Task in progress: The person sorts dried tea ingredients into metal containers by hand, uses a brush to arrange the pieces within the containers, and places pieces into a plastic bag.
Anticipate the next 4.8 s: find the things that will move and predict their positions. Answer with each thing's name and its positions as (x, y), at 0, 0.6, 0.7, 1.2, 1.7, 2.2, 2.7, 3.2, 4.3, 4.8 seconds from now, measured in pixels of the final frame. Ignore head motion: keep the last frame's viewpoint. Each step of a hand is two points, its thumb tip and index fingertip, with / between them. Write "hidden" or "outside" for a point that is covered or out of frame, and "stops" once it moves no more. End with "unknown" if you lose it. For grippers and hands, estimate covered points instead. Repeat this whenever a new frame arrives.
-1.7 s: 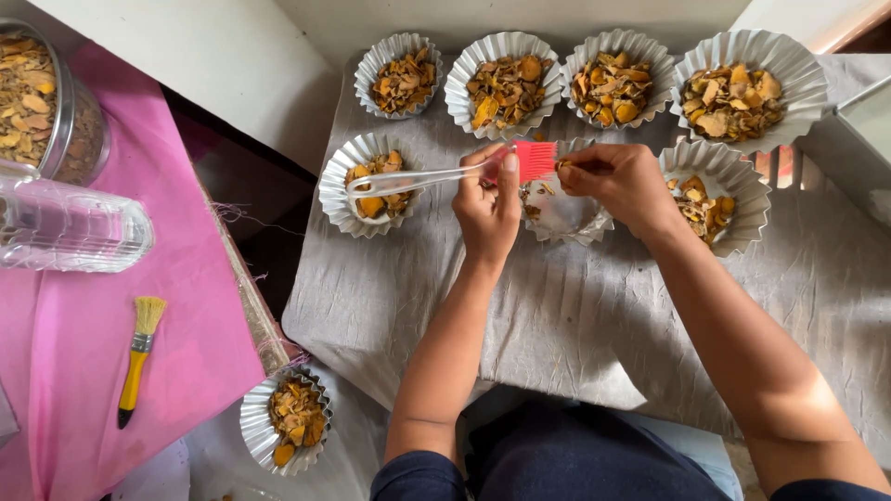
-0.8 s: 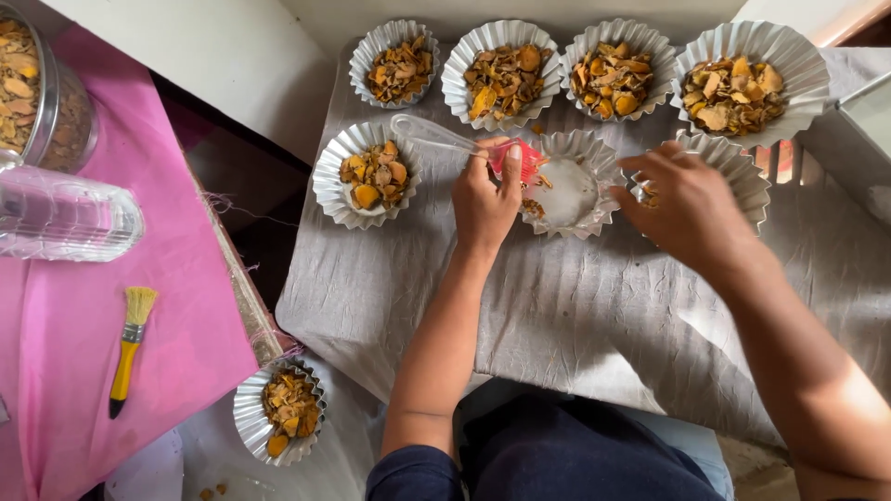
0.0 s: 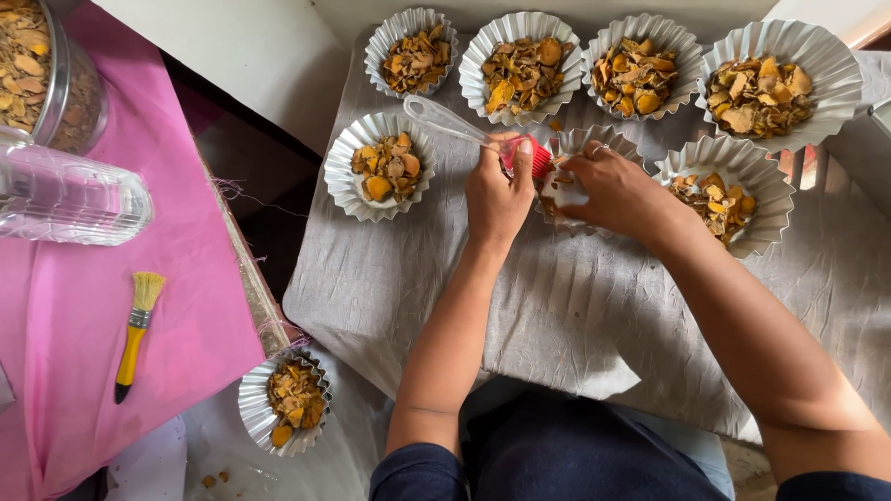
red silicone brush with clear handle: (476, 135) (471, 133) (471, 132) (472, 133) (469, 132) (473, 162) (474, 152) (441, 120) (571, 53) (571, 53)
fluted metal tin: (592, 178) (592, 178) (592, 178) (592, 178) (592, 178) (592, 178) (592, 178) (592, 178) (600, 185) (712, 307)
fluted metal tin: (724, 196) (724, 196) (724, 196) (724, 196) (724, 196) (724, 196) (724, 196) (724, 196) outside outside
bunch of dried tea pieces: (713, 206) (713, 206) (713, 206) (713, 206) (713, 206) (713, 206) (713, 206) (713, 206) outside outside
left hand: (525, 144)/(516, 140) (520, 142)/(513, 138) (520, 141)/(513, 138) (520, 143)/(512, 137) (520, 144)/(510, 136) (534, 157)/(526, 143) (530, 153)/(522, 140) (490, 119)/(489, 91) (559, 227)/(555, 185) (645, 319)/(640, 329)
right hand: (558, 209)/(561, 166) (546, 208)/(552, 177) (547, 211)/(546, 178) (545, 204)/(541, 188) (544, 203)/(543, 201) (575, 152)/(577, 146) (732, 187)/(727, 173) (746, 271)/(745, 231) outside unknown

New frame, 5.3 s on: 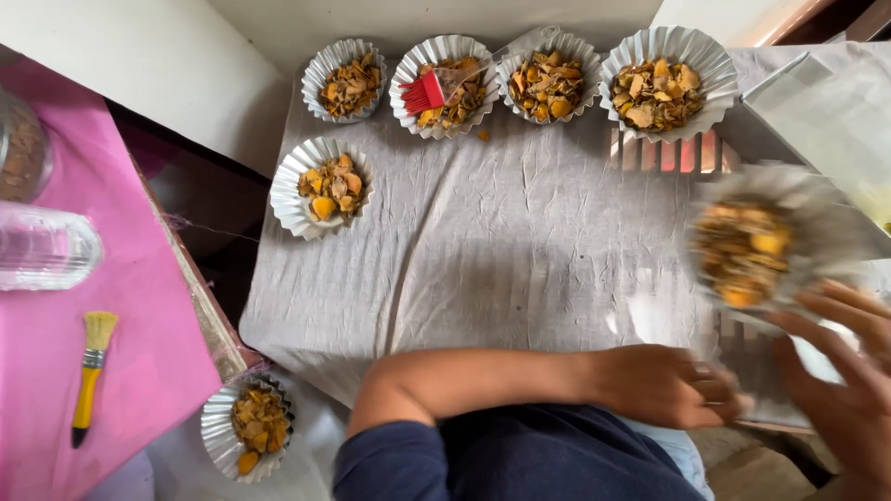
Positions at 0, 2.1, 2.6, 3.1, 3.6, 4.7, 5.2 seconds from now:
fluted metal tin: (773, 244) (512, 196) (509, 194) (516, 195) stops
small clear plastic bag: hidden hidden hidden outside (649, 264) (602, 255) (621, 270)
bunch of dried tea pieces: (742, 250) (520, 195) stops
left hand: (721, 396)/(735, 406) (508, 246)/(519, 238) (505, 245)/(519, 235) (574, 282)/(581, 246) (628, 277)/(628, 272) (588, 236)/(603, 194) (603, 258)/(622, 191)

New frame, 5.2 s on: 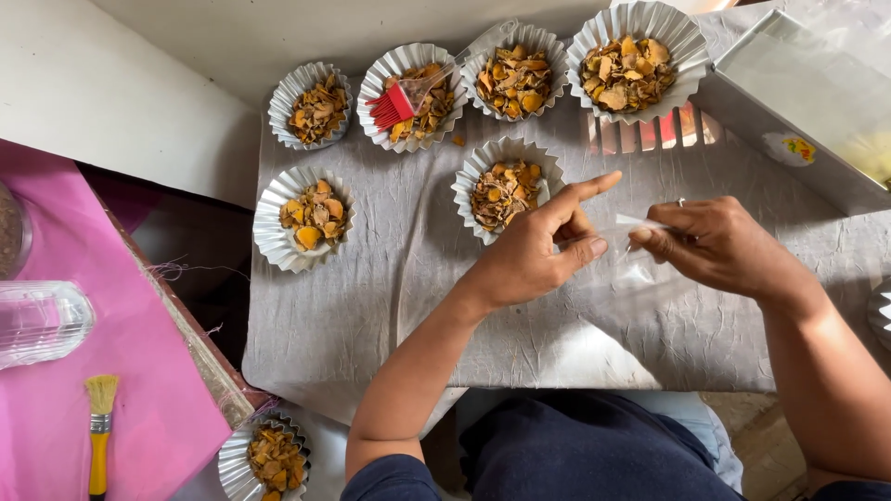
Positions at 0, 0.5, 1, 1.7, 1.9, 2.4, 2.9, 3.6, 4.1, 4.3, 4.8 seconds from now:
small clear plastic bag: (624, 257) (614, 229) (600, 204) (590, 198) (570, 199) (584, 184) (586, 184) (577, 185) (579, 189) (578, 188) (570, 183)
bunch of dried tea pieces: (505, 193) (505, 193) (505, 193) (505, 193) (505, 193) (505, 193) (522, 193) (520, 189) (543, 186) (539, 190) (530, 202)
left hand: (602, 249)/(615, 176) (611, 227)/(580, 220) (586, 210)/(581, 201) (587, 217)/(602, 157) (578, 224)/(584, 212) (553, 193)/(558, 153) (517, 229)/(523, 175) (514, 193)/(509, 183) (537, 190)/(541, 171) (563, 177)/(560, 154) (530, 150)/(538, 140)
right hand: (638, 245)/(648, 255) (589, 255)/(616, 144) (594, 216)/(612, 130) (557, 243)/(589, 112) (571, 232)/(577, 134) (567, 212)/(594, 119) (563, 228)/(600, 114) (553, 230)/(588, 121) (546, 234)/(578, 123) (544, 233)/(577, 124) (546, 227)/(587, 112)

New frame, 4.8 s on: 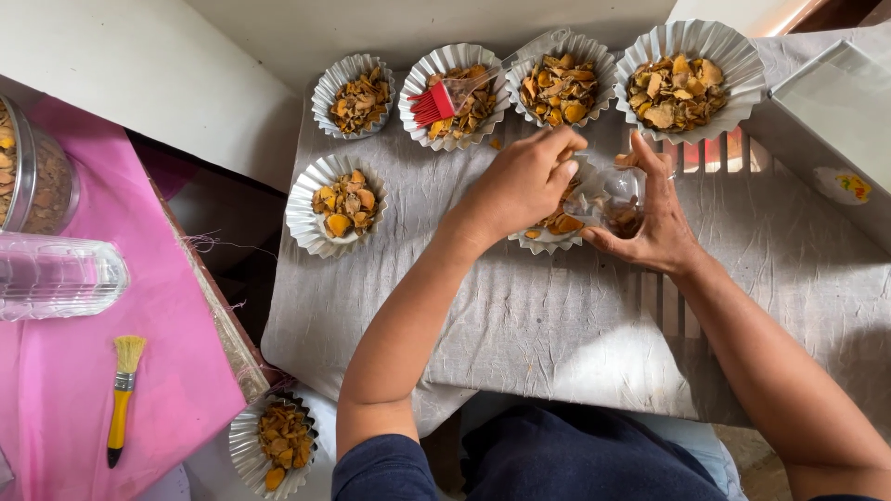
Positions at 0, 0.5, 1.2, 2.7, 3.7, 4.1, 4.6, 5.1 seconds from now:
small clear plastic bag: (610, 198) (606, 202) (603, 199) (619, 194) stops
bunch of dried tea pieces: (568, 213) (565, 215) (553, 188) (563, 203) (615, 180) (620, 195) (619, 187) (615, 188)
left hand: (574, 162)/(583, 152) (551, 227)/(561, 178) (533, 203)/(554, 175) (551, 235)/(562, 176) (601, 187)/(609, 172) (624, 161)/(642, 157) (549, 205)/(558, 199) (542, 223)/(550, 193)
right hand: (579, 240)/(636, 129) (583, 241)/(640, 130) (578, 241)/(624, 136) (589, 220)/(657, 122) (582, 234)/(637, 129) (585, 231)/(647, 123) (601, 219)/(664, 122) (601, 224)/(659, 124)

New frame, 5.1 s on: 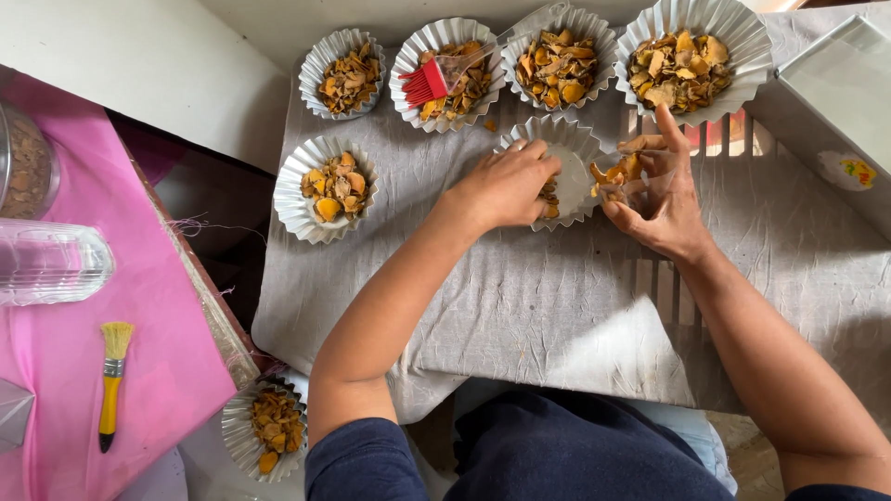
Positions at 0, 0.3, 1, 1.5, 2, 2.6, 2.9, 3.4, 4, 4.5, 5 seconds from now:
bunch of dried tea pieces: (617, 175) (613, 180) (609, 180) (618, 187) (612, 184) (613, 184) (612, 185) (617, 190) (608, 183) (607, 188) (618, 195)
left hand: (540, 209)/(548, 178) (534, 195)/(554, 178) (605, 155)/(613, 151) (609, 179)/(631, 172) (545, 211)/(545, 177) (538, 196)/(557, 178) (539, 191)/(548, 188) (614, 176)/(626, 173) (547, 201)/(549, 189) (558, 171)/(560, 162) (595, 208)/(604, 196)
right hand: (601, 211)/(664, 106) (589, 224)/(647, 111) (586, 224)/(638, 112) (592, 223)/(646, 112) (591, 226)/(645, 110) (595, 224)/(648, 112) (594, 225)/(645, 110) (588, 227)/(646, 111) (593, 224)/(643, 109) (592, 225)/(640, 115) (602, 213)/(665, 108)

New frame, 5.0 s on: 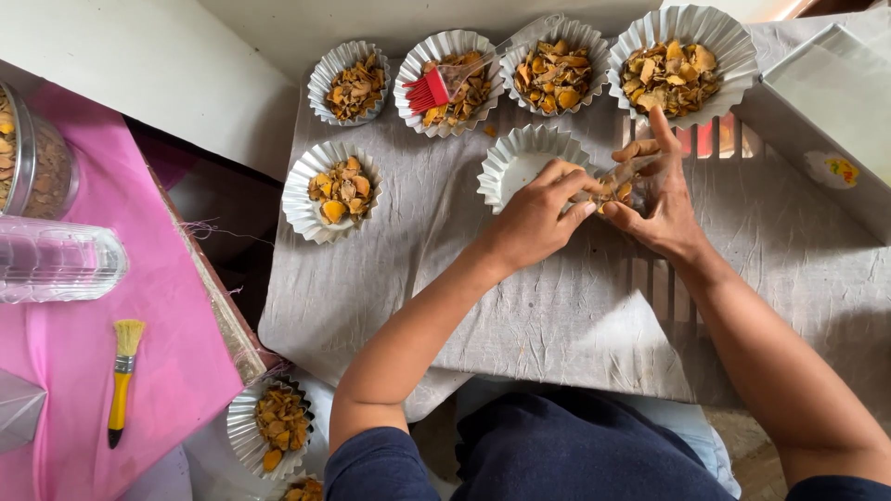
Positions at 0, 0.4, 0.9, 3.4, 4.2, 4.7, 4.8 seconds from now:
fluted metal tin: (535, 178) (535, 178) (535, 178) (535, 178) (532, 182) (649, 197) (651, 195)
fluted metal tin: (331, 192) (331, 192) (331, 192) (331, 192) (388, 201) (474, 195) (499, 188)
small clear plastic bag: (620, 191) (648, 193) (660, 234) hidden hidden hidden hidden
bunch of dried tea pieces: (613, 192) (633, 204) (653, 239) hidden hidden hidden hidden
left hand: (590, 204)/(599, 192) (605, 179)/(617, 173) (632, 278)/(626, 216) (417, 233)/(400, 205) (390, 266)/(386, 245) (458, 258)/(463, 247) (478, 259)/(489, 239)
right hand: (598, 210)/(656, 109) (751, 172)/(727, 91) (684, 246)/(680, 243) (858, 347)/(844, 351) (528, 256)/(518, 213) (650, 265)/(649, 238) (653, 275)/(645, 227)

